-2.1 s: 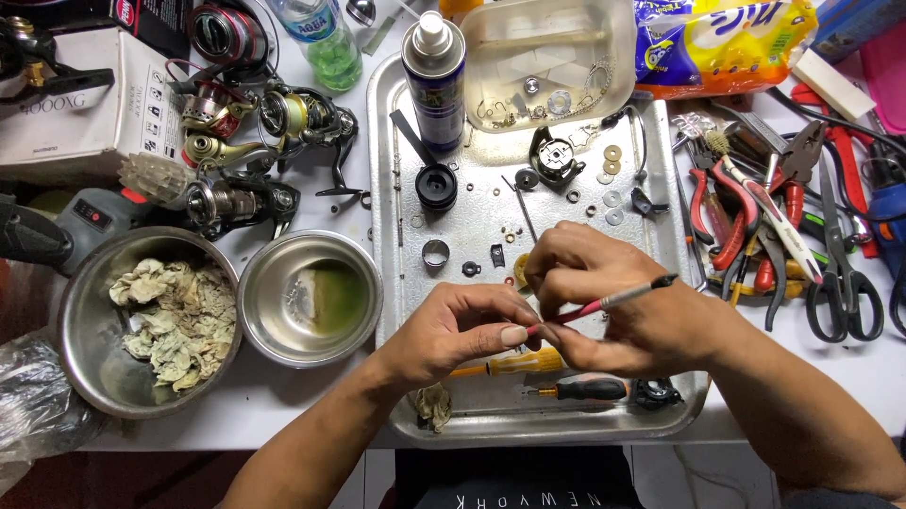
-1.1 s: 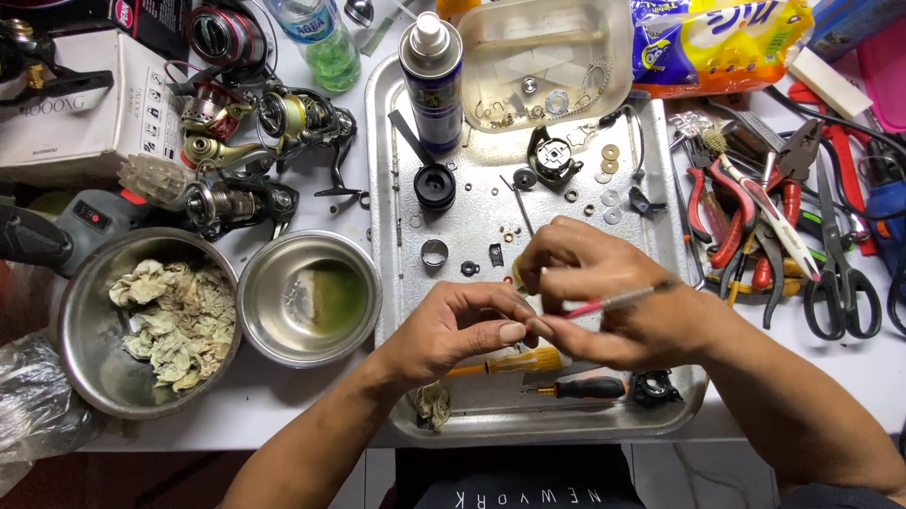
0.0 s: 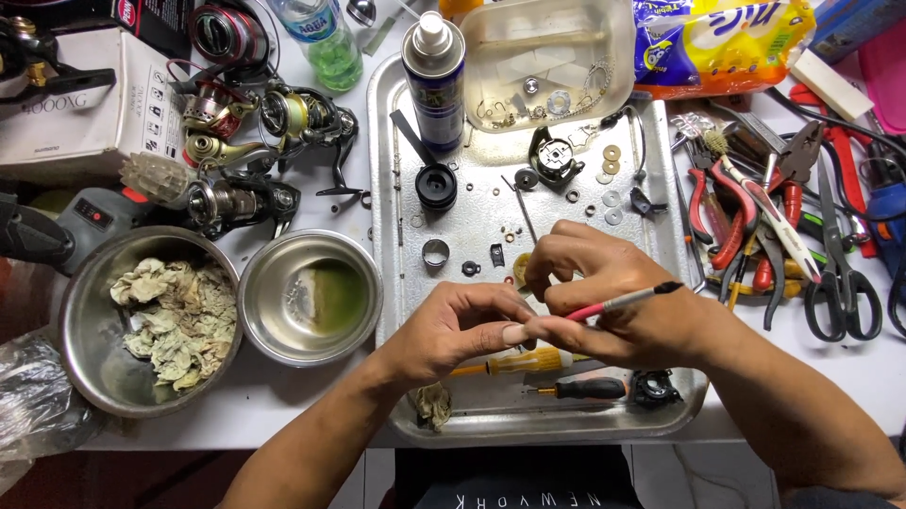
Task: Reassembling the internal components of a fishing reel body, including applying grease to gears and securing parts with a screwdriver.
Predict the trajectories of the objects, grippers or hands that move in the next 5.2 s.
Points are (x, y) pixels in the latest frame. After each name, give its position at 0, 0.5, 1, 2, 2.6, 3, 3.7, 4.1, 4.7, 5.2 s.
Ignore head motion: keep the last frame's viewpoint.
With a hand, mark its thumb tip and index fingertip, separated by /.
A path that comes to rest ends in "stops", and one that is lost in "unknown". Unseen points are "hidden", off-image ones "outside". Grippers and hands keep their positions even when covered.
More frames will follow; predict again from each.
red-handled small paintbrush: (604, 305) (594, 308) (593, 304) (604, 304) (598, 295) (592, 299) (593, 296) (587, 287) (589, 289) (602, 295)
right hand: (534, 329)/(561, 325) (532, 335)/(570, 324) (546, 315)/(571, 321) (540, 316)/(560, 323) (535, 322)/(549, 315) stops

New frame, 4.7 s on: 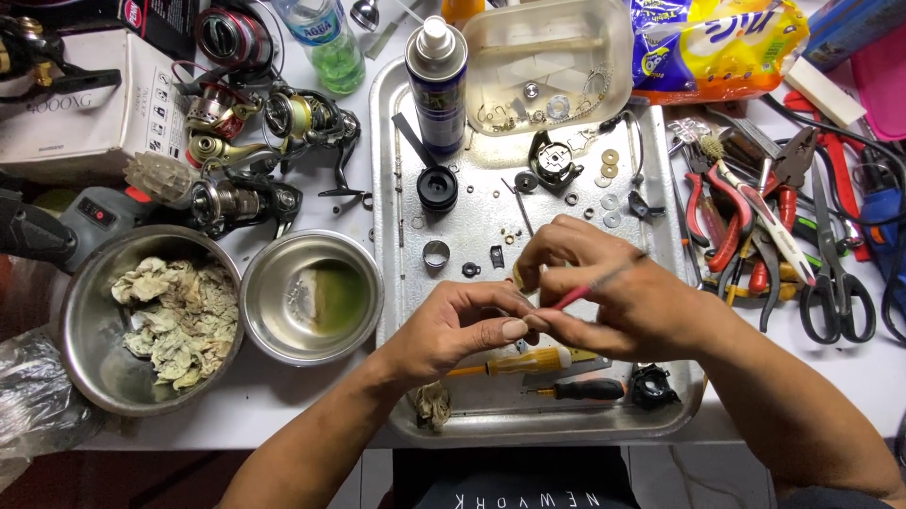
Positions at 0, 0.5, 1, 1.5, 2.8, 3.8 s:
red-handled small paintbrush: (589, 287) (602, 294) (585, 305) (585, 302) (576, 287) (582, 284)
right hand: (534, 320)/(547, 320) (536, 319)/(560, 316) (534, 329)/(566, 311) (541, 319)/(553, 318) (535, 313)/(539, 320) (534, 312)/(538, 312)

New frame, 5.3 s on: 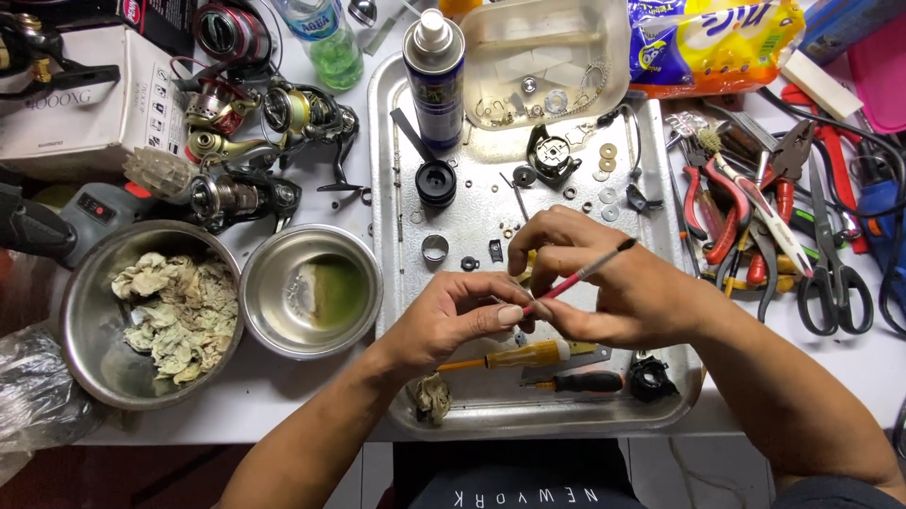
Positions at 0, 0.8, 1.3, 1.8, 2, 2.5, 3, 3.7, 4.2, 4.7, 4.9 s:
red-handled small paintbrush: (579, 276) (584, 281) (580, 291) (586, 279) (592, 288) (581, 278) (583, 274) (623, 196) (589, 198) (585, 262) (583, 262)
small metal ball bearing: (528, 315) (528, 322) (526, 321) (526, 321) (527, 322) (525, 316) (525, 313) (521, 320) (497, 286) (507, 281) (511, 284)
left hand: (517, 316)/(539, 309) (518, 317)/(540, 310) (516, 317)/(534, 307) (517, 313)/(536, 309) (519, 315)/(539, 310) (515, 313)/(535, 306) (518, 310)/(537, 306) (515, 329)/(531, 314) (490, 293)/(506, 282) (499, 289)/(506, 270) (500, 290)/(506, 269)
right hand: (536, 306)/(544, 306) (529, 303)/(552, 313) (533, 314)/(537, 309) (531, 310)/(547, 315) (528, 303)/(565, 317) (527, 309)/(536, 305) (528, 305)/(539, 301) (588, 220)/(586, 212) (601, 226)/(604, 200) (593, 271)/(597, 253) (593, 274)/(595, 256)

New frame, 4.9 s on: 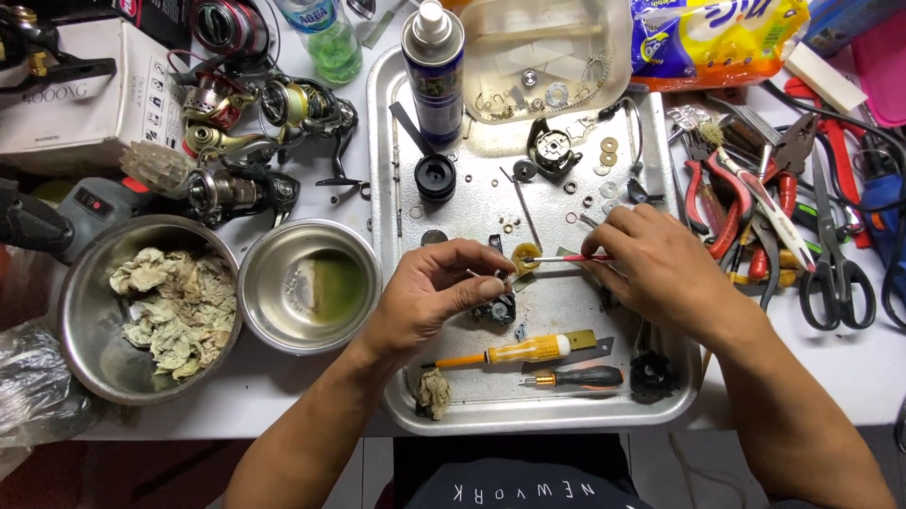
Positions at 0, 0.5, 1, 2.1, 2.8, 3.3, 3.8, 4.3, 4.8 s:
small metal ball bearing: (510, 279) (503, 273) (510, 278) (528, 266) (540, 300) stops
crumpled stained tissue wad: (433, 393) (433, 393) (433, 393) (433, 393) (433, 393) (433, 393) (495, 268) (510, 258) (509, 278)
left hand: (499, 285)/(505, 263) (499, 281)/(505, 263) (503, 284)/(519, 270) (494, 266)/(490, 276) (496, 279)/(476, 274) (449, 244)/(439, 225) (483, 306)/(475, 246) (490, 278)/(486, 263) (507, 280)/(503, 276)
right hand: (593, 269)/(595, 251) (578, 264)/(591, 243) (550, 278)/(549, 242) (537, 270)/(539, 267) (557, 291)/(572, 295) (474, 382)/(453, 361) (510, 284)/(503, 266) (525, 287)/(497, 218) (503, 334)/(485, 229)

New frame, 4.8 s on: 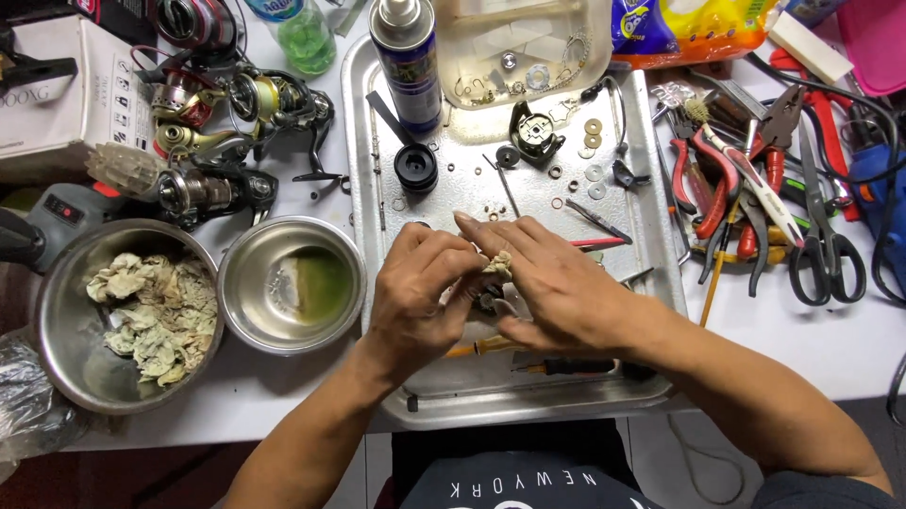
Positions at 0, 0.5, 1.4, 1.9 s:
crumpled stained tissue wad: (495, 267) (498, 263) (454, 244) (433, 270)
left hand: (491, 270)/(486, 265) (476, 265)/(484, 247) (458, 267)/(452, 251) (419, 270)/(423, 265)
right hand: (491, 324)/(467, 218) (495, 275)/(506, 251) (564, 236)/(575, 204) (561, 258)/(565, 236)

